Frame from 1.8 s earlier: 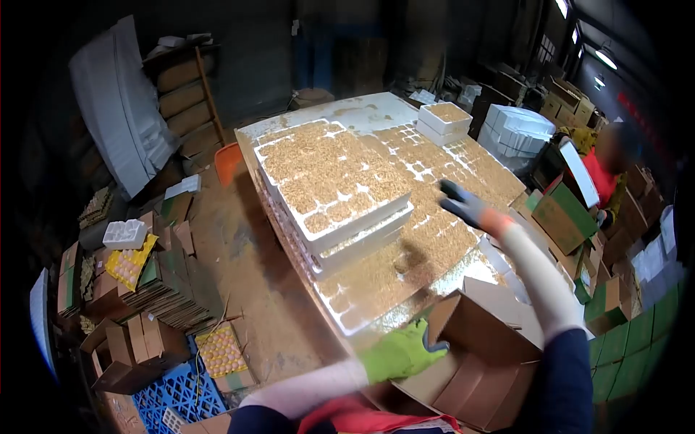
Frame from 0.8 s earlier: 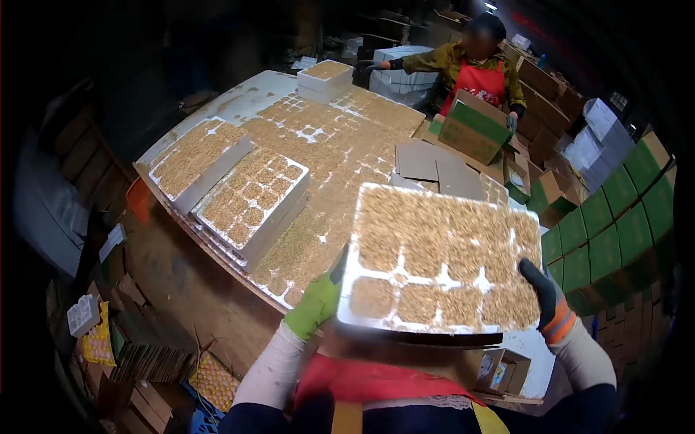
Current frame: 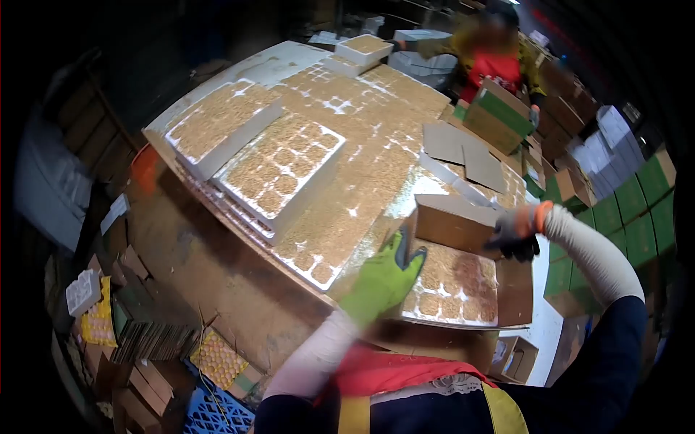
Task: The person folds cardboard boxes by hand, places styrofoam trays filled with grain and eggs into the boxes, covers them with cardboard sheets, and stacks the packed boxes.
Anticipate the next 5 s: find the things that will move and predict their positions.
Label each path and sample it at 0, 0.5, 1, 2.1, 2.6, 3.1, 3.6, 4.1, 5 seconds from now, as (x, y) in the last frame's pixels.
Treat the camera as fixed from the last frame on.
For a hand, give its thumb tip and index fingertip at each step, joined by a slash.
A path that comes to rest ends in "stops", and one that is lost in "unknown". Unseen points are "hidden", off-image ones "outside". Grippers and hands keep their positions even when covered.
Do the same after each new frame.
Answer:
green and brown cardboard box: (462, 271) (456, 284) (456, 284) (456, 284) (456, 284) (456, 284) (456, 284) (439, 290) (552, 316)
grain-filled styrofoam tray: (282, 166) (282, 160) (518, 243) (448, 288) (448, 288) (448, 288) (448, 288) hidden hidden
plain cardboard sheet: hidden hidden hidden (442, 214) (419, 167) (422, 271) (420, 286) (570, 318) (570, 318)
left hand: (412, 260)/(410, 233) (269, 199)/(239, 203) (437, 299)/(428, 230) (433, 208)/(441, 205) (408, 143)/(403, 135) (488, 289)/(499, 287) (437, 316)/(461, 302) (414, 288)/(394, 250) (534, 309)/(533, 289)
right hand: (483, 247)/(509, 257) (326, 126)/(333, 130) (590, 262)/(585, 237) (563, 330)/(566, 328) (505, 357)/(509, 358) (535, 300)/(545, 285) (557, 292)/(557, 282) (484, 292)/(490, 284) (555, 347)/(561, 344)

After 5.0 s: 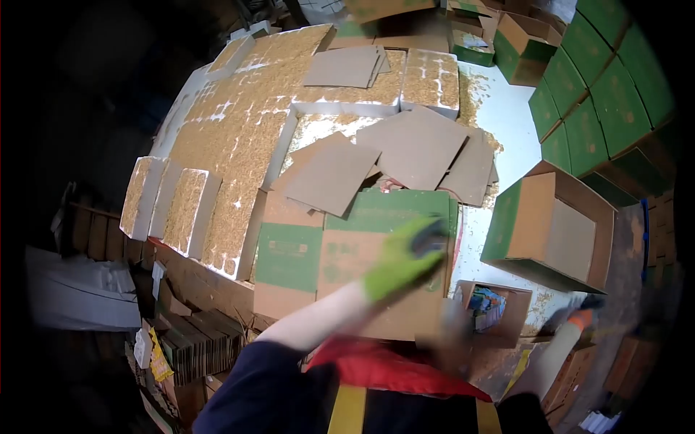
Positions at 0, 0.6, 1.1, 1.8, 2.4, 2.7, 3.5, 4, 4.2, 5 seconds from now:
green and brown cardboard box: (353, 260) (272, 265) (265, 275) (264, 255) (294, 221) (294, 225) (316, 207) (306, 262) (293, 270) (301, 271)
grain-filled styrofoam tray: (187, 212) (187, 212) (187, 212) (187, 212) (187, 212) (187, 212) (187, 212) (187, 212) (187, 212) (230, 176)
left hand: (440, 257)/(437, 220) (192, 289)/(184, 264) (177, 242)/(180, 231) (213, 313)/(190, 288) (230, 280)/(228, 254) (205, 279)/(199, 256) (212, 316)/(178, 259) (214, 292)/(211, 272) (209, 292)/(212, 271) (197, 278)/(193, 246)
right hand: (572, 276)/(583, 268) (391, 318)/(403, 287) (316, 297)/(315, 250) (252, 254)/(251, 214) (206, 187)/(183, 132) (279, 308)/(277, 258) (373, 256)/(363, 253) (291, 143)/(290, 132) (192, 173)/(204, 166) (250, 152)/(268, 140)

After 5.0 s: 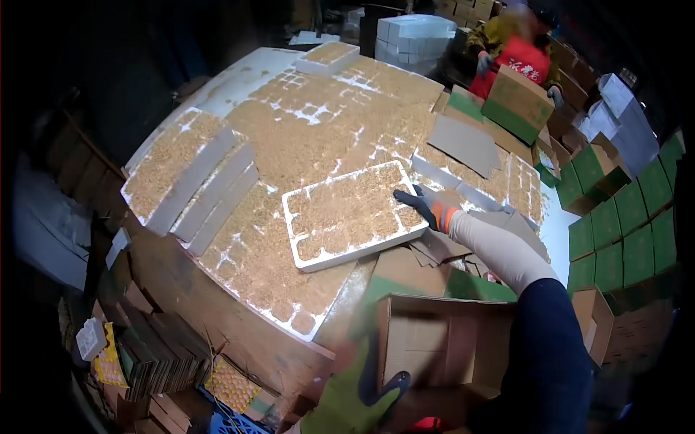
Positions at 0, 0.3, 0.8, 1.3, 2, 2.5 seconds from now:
green and brown cardboard box: (451, 353) (459, 337) (453, 390) (469, 331) (449, 347) (449, 347)
grain-filled styrofoam tray: (353, 214) (435, 203) (489, 365) (462, 360) (457, 365) (457, 365)
grain-filled styrofoam tray: (309, 291) (309, 291) (309, 291) (309, 291) (300, 273) (281, 276)
left hand: (407, 380)/(377, 327) (387, 376)/(366, 338) (367, 371)/(365, 342) (391, 388)/(367, 346) (297, 308)/(259, 313) (217, 323)/(225, 306)
right hand: (400, 201)/(403, 190) (520, 188)/(497, 179) (558, 384)/(568, 352) (505, 368)/(530, 363) (348, 256)/(343, 233) (333, 229)/(342, 192)

